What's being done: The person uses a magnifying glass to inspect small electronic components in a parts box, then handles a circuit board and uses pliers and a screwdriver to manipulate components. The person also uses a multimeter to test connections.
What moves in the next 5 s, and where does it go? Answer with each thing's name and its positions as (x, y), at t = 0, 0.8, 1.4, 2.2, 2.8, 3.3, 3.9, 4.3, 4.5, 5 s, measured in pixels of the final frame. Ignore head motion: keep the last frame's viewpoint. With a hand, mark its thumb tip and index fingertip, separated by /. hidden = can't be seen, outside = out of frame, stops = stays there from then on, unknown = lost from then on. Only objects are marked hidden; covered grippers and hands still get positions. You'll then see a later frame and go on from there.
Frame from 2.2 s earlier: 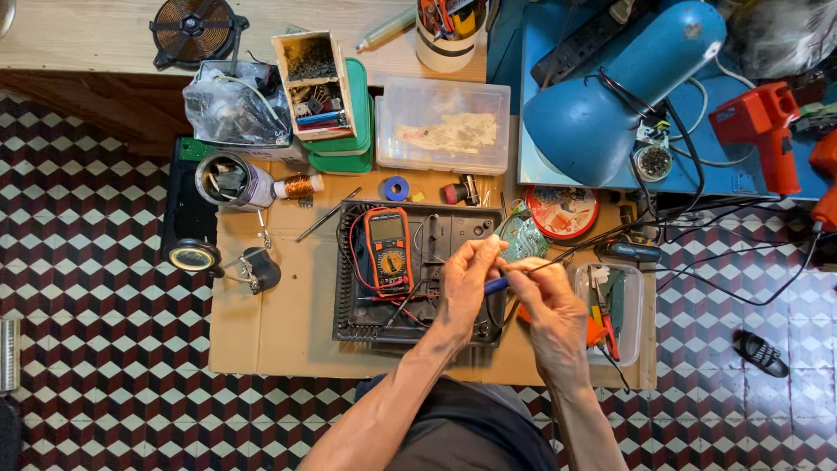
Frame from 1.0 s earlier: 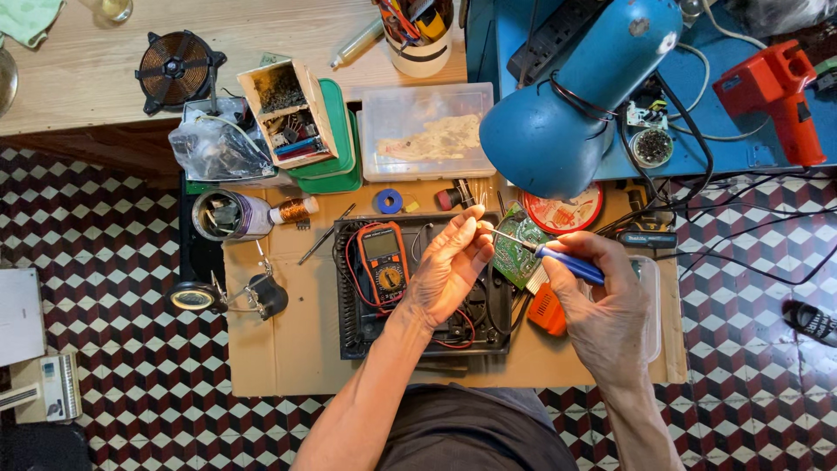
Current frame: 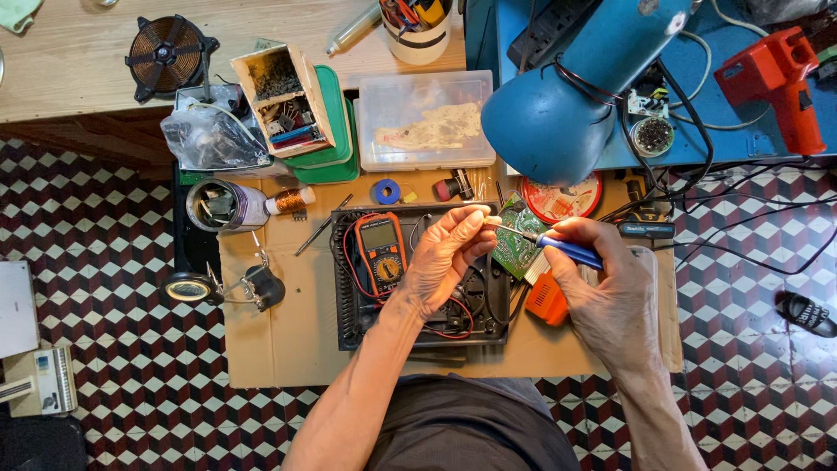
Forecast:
blue-handled screwdriver: (555, 245) (551, 247) (551, 253) (654, 294) hidden hidden hidden hidden hidden hidden
tiny electronic component: (485, 217) (489, 219) (491, 223) (474, 244) hidden hidden hidden hidden hidden hidden
left hand: (473, 218)/(486, 209) (473, 216)/(486, 204) (477, 223)/(487, 212) (460, 247)/(467, 238) (377, 252)/(385, 240) (296, 260)/(309, 252) (315, 254)/(329, 248) (317, 246)/(331, 240) stops
right hand: (552, 251)/(559, 230) (542, 253)/(551, 234) (543, 257)/(548, 242) (647, 293)/(646, 286) (477, 242)/(476, 222) (369, 107)/(374, 108) (357, 42)/(373, 57) (386, 49)/(398, 31) (379, 44)/(388, 29) (345, 64)/(365, 28)

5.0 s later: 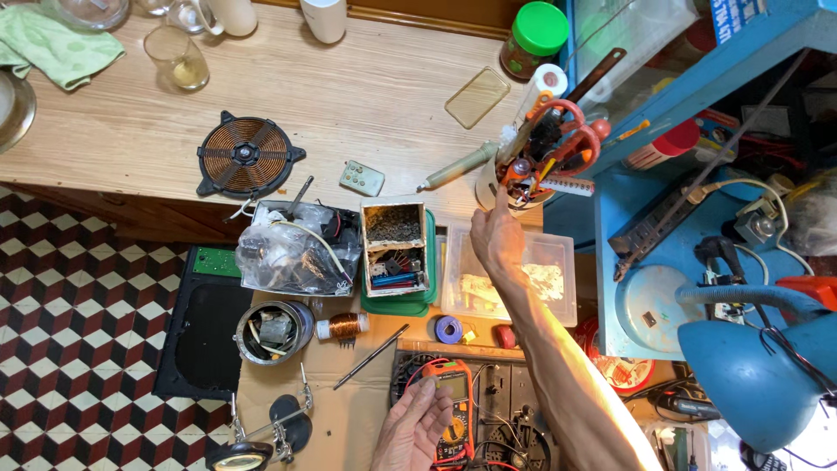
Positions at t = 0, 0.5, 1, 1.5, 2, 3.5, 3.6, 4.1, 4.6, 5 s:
white cup full of tools: (515, 177) (515, 177) (515, 177) (515, 177) (515, 177) (515, 177) (515, 177) (503, 191) (503, 171) (505, 169)
thin red screwdriver: hidden hidden hidden (545, 372) (646, 446) hidden hidden hidden hidden hidden
left hand: (425, 389)/(433, 382) (414, 383)/(424, 375) (405, 381)/(415, 373) (453, 369)/(459, 354) (591, 430)/(594, 415) (431, 389)/(432, 382) (430, 390)/(431, 383) (423, 393)/(424, 389) (440, 386)/(439, 382) (440, 392)/(440, 388)
right hand: (480, 209)/(505, 182) (500, 197)/(512, 184) (508, 164)/(522, 165) (602, 408)/(593, 387) outside (547, 203)/(553, 195) (537, 201)/(542, 194) (517, 217)/(529, 203) (473, 203)/(481, 192) (531, 196)/(549, 179)

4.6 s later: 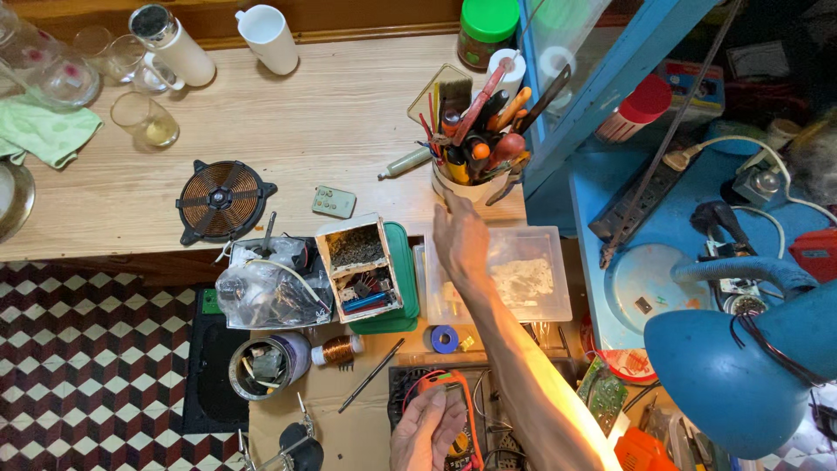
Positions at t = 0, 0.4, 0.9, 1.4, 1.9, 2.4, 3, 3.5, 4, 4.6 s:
left hand: (437, 397)/(439, 391) (441, 401)/(443, 396) (446, 404)/(449, 398) (447, 407)/(449, 402) (445, 403)/(448, 398) (446, 406)/(449, 402) (444, 409)/(446, 403) (443, 411)/(447, 405) (438, 416)/(443, 410) (426, 416)/(430, 411)
right hand: (439, 206)/(448, 194) (504, 188)/(520, 166) (488, 198)/(497, 193) (448, 209)/(453, 212) (460, 224)/(460, 212) (465, 223)/(477, 197) (469, 232)/(476, 213) (504, 190)/(507, 176) (495, 206)/(494, 190) (492, 205)/(497, 197)

